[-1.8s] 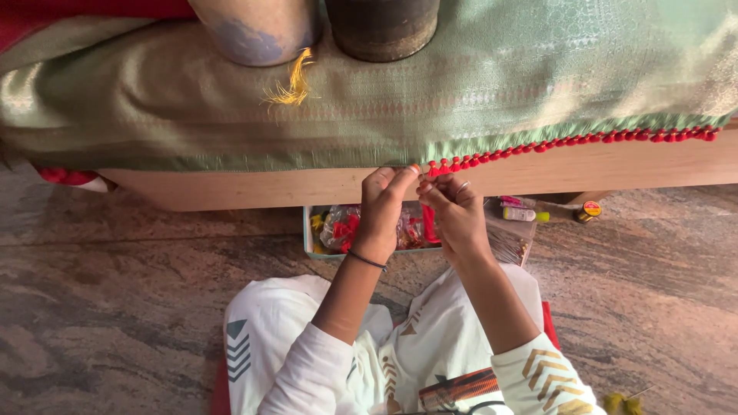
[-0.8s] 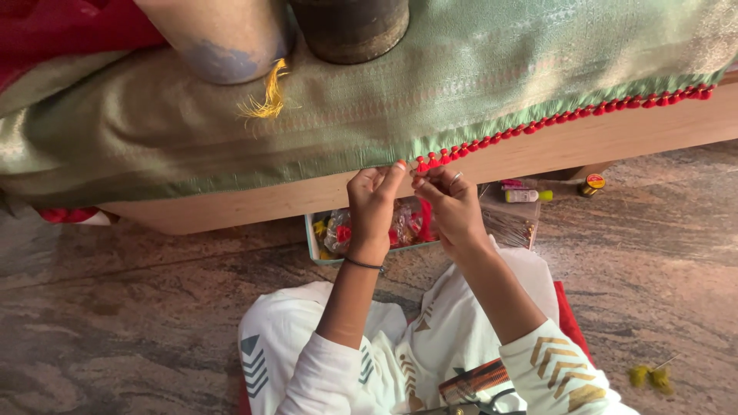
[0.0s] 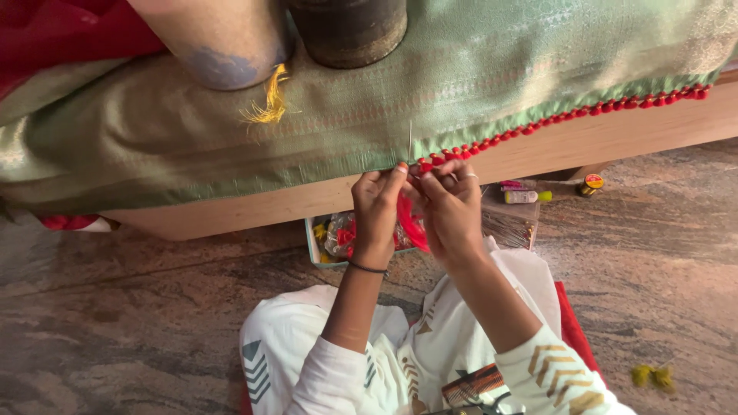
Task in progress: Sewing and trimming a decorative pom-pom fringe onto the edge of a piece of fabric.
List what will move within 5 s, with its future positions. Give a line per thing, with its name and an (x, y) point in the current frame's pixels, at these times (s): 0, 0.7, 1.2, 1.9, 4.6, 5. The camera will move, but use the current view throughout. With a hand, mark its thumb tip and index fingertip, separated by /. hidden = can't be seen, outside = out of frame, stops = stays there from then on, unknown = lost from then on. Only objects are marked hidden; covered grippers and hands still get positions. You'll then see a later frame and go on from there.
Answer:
red thread bundle: (408, 219) (410, 208) (421, 211) (425, 222) (504, 248) (436, 239)
left hand: (401, 167)/(406, 168) (400, 167)/(410, 162) (407, 171)/(410, 168) (418, 176)/(423, 163) (440, 195)/(430, 174) (425, 192)/(413, 197)
right hand: (422, 173)/(430, 172) (417, 155)/(417, 150) (415, 158)/(418, 152) (424, 151)/(418, 150) (620, 372)/(620, 349) (437, 313)/(433, 310)

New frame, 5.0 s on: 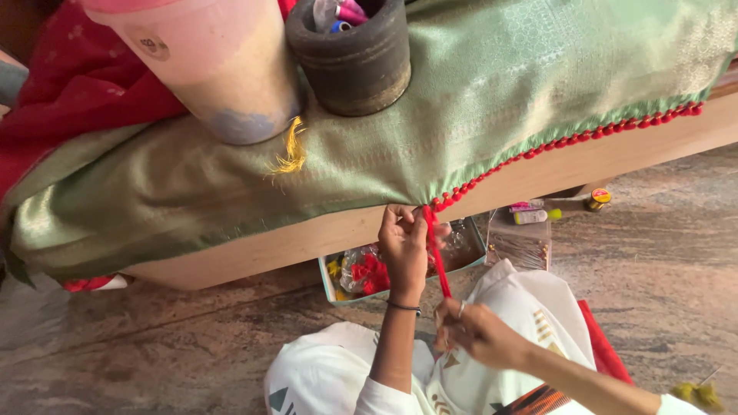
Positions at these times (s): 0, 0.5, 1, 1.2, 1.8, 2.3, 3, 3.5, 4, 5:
red thread bundle: (437, 256) (425, 238) (424, 244) (421, 227) (433, 248) (443, 245) (424, 251) (420, 238) (422, 238) (423, 227)
orange and black comb: (532, 402) (532, 402) (532, 402) (532, 402) (532, 402) (532, 402) (532, 402) (532, 402) (532, 402) (525, 261)
left hand: (423, 210)/(412, 216) (414, 224)/(407, 229) (407, 211)/(418, 211) (408, 201)/(419, 201) (407, 203)/(425, 213) (408, 210)/(416, 204) (413, 209)/(422, 204) (409, 210)/(419, 209) (408, 204)/(415, 202) (413, 199)/(422, 200)
right hand: (444, 331)/(440, 328) (417, 207)/(417, 226) (423, 218)/(417, 221) (422, 223)/(417, 224) (436, 222)/(418, 227) (452, 234)/(434, 247) (423, 255)/(419, 268) (420, 199)/(419, 208) (417, 215)/(416, 223) (510, 291)/(482, 276)

